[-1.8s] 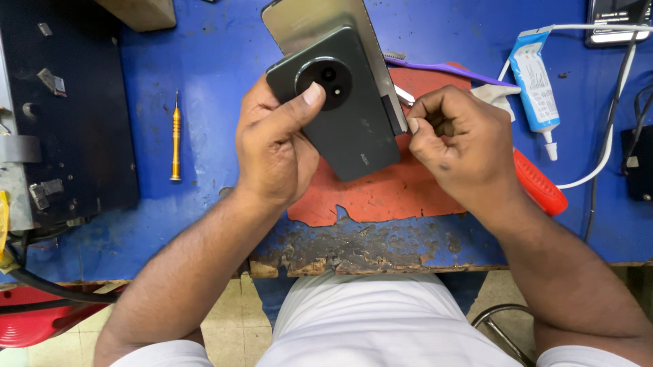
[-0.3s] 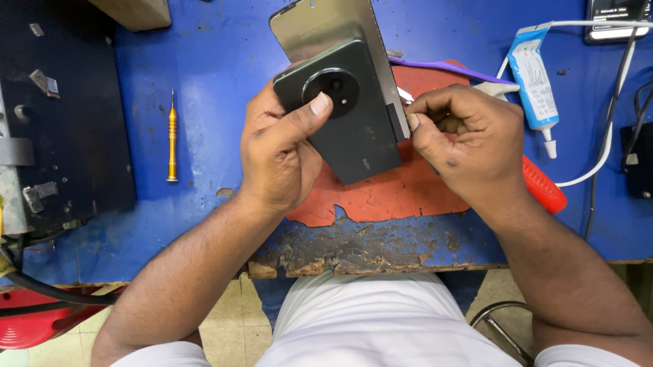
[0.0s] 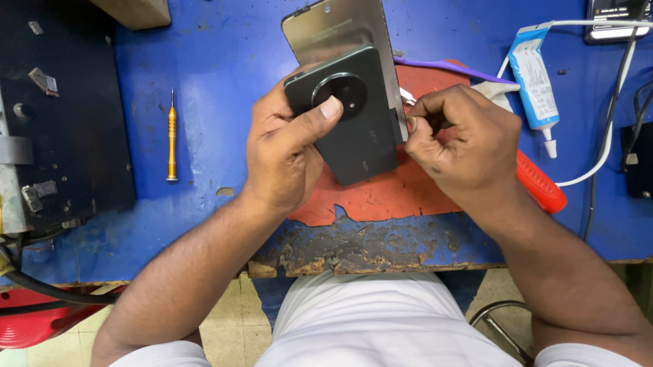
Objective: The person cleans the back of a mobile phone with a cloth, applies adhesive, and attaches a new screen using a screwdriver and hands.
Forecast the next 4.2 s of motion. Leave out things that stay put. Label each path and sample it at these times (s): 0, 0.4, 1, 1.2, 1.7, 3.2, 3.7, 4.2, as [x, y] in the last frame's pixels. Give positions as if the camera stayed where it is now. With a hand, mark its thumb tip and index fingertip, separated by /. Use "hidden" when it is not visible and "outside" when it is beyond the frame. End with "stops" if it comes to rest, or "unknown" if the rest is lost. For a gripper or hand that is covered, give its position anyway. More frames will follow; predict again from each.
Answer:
dark green smartphone body: [345, 114] [339, 110] [343, 113] [343, 114] [347, 119] [323, 128] [306, 144] [308, 155]
silver-backed phone screen panel: [349, 51] [341, 46] [345, 50] [345, 50] [352, 56] [345, 67] [336, 75] [340, 96]
red electric screwdriver tool: [535, 180] [535, 180] [535, 180] [535, 180] [535, 180] [535, 180] [535, 180] [545, 165]
left hand: [328, 106]/[344, 73] [322, 101]/[336, 70] [327, 105]/[343, 75] [327, 105]/[343, 75] [334, 110]/[347, 75] [298, 86]/[328, 66] [285, 94]/[322, 72] [291, 111]/[328, 91]
right hand: [416, 115]/[423, 112] [431, 111]/[438, 115] [414, 116]/[417, 110] [414, 117]/[417, 112] [411, 119]/[423, 117] [475, 100]/[480, 103] [538, 160]/[566, 126] [510, 169]/[553, 144]

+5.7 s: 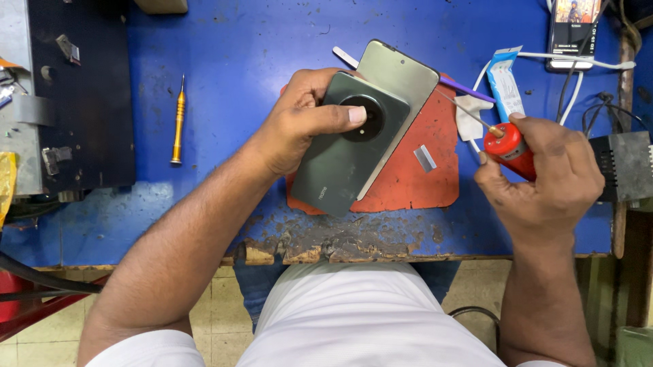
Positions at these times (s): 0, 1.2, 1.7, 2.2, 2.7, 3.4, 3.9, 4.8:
dark green smartphone body: [349, 143] [349, 139] [345, 131] [341, 119] [351, 87] [356, 89] [354, 89] [363, 97]
silver-backed phone screen panel: [388, 97] [385, 89] [376, 75] [365, 60] [368, 36] stops
red electric screwdriver tool: [513, 152] [484, 172] [461, 182] [446, 186] [471, 173] [470, 175] [469, 174] [480, 161]
left hand: [355, 117]/[375, 102] [352, 113]/[369, 101] [345, 99]/[363, 83] [335, 83]/[353, 68] [329, 65]/[336, 38] [328, 68]/[334, 38] [326, 69]/[335, 40] [338, 83]/[347, 50]
right hand: [493, 150]/[517, 126] [462, 170]/[484, 144] [448, 180]/[464, 158] [441, 185]/[456, 164] [432, 174]/[451, 154] [426, 179]/[446, 152] [424, 179]/[444, 151] [424, 167]/[446, 136]

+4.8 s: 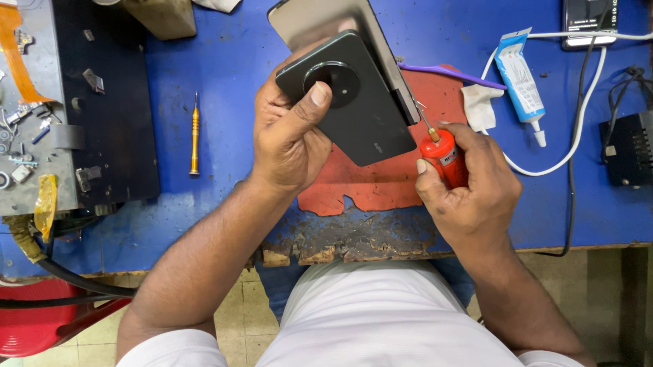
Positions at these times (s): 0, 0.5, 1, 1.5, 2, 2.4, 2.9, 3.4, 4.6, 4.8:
dark green smartphone body: [349, 99] [353, 103] [356, 109] [361, 116] [361, 117] [335, 87] [329, 85] [342, 100] [347, 105] [350, 106]
silver-backed phone screen panel: [345, 36] [350, 39] [354, 46] [361, 57] [362, 56] [332, 23] [325, 20] [338, 37] [342, 43] [346, 44]
red electric screwdriver tool: [444, 158] [443, 151] [443, 145] [445, 138] [456, 139] [456, 171] [451, 175] [446, 170] [442, 165] [443, 162]
left hand: [320, 88]/[330, 55] [327, 97]/[338, 62] [338, 108]/[352, 74] [346, 118]/[362, 81] [343, 115]/[360, 81] [301, 77]/[311, 43] [291, 74]/[300, 41] [311, 91]/[323, 55] [321, 105]/[333, 66] [325, 106]/[339, 72]
right hand: [427, 162]/[447, 129] [425, 156]/[446, 126] [422, 148]/[448, 116] [420, 143]/[451, 109] [427, 142]/[458, 111] [435, 173]/[456, 143] [431, 177]/[451, 148] [427, 171]/[447, 138] [424, 167]/[446, 134] [425, 166]/[447, 131]

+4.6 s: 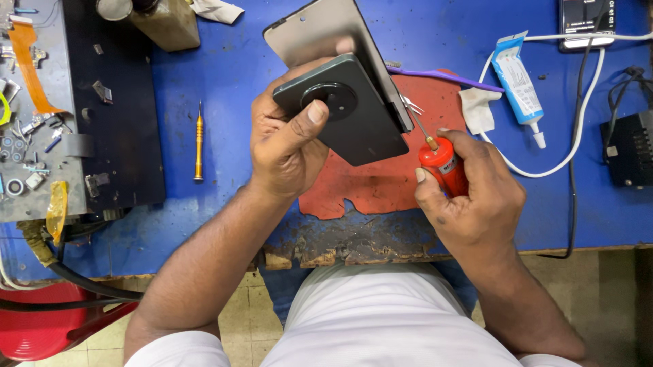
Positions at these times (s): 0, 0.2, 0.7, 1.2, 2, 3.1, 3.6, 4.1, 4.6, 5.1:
dark green smartphone body: [345, 109] [348, 109] [355, 118] [344, 107] [357, 128] [353, 132] [310, 92] [347, 77] [351, 77] [367, 102]
silver-backed phone screen panel: [339, 48] [342, 49] [353, 60] [345, 39] [367, 67] [362, 66] [291, 45] [321, 67] [338, 79] [367, 102]
red electric screwdriver tool: [443, 166] [443, 164] [451, 147] [480, 82] [482, 103] stops
left hand: [319, 110]/[331, 70] [323, 110]/[337, 76] [332, 117]/[347, 83] [317, 84]/[335, 53] [348, 112]/[369, 81] [343, 104]/[365, 75] [288, 67]/[287, 34] [346, 107]/[293, 32] [348, 126]/[276, 25] [332, 81]/[333, 60]
right hand: [425, 169]/[446, 135] [426, 167]/[447, 132] [437, 147]/[459, 112] [456, 91]/[485, 55] [411, 118]/[416, 116] [385, 147]/[406, 48] [345, 176]/[369, 74] [356, 152]/[376, 58] [361, 154]/[370, 68] [425, 92]/[344, 95]

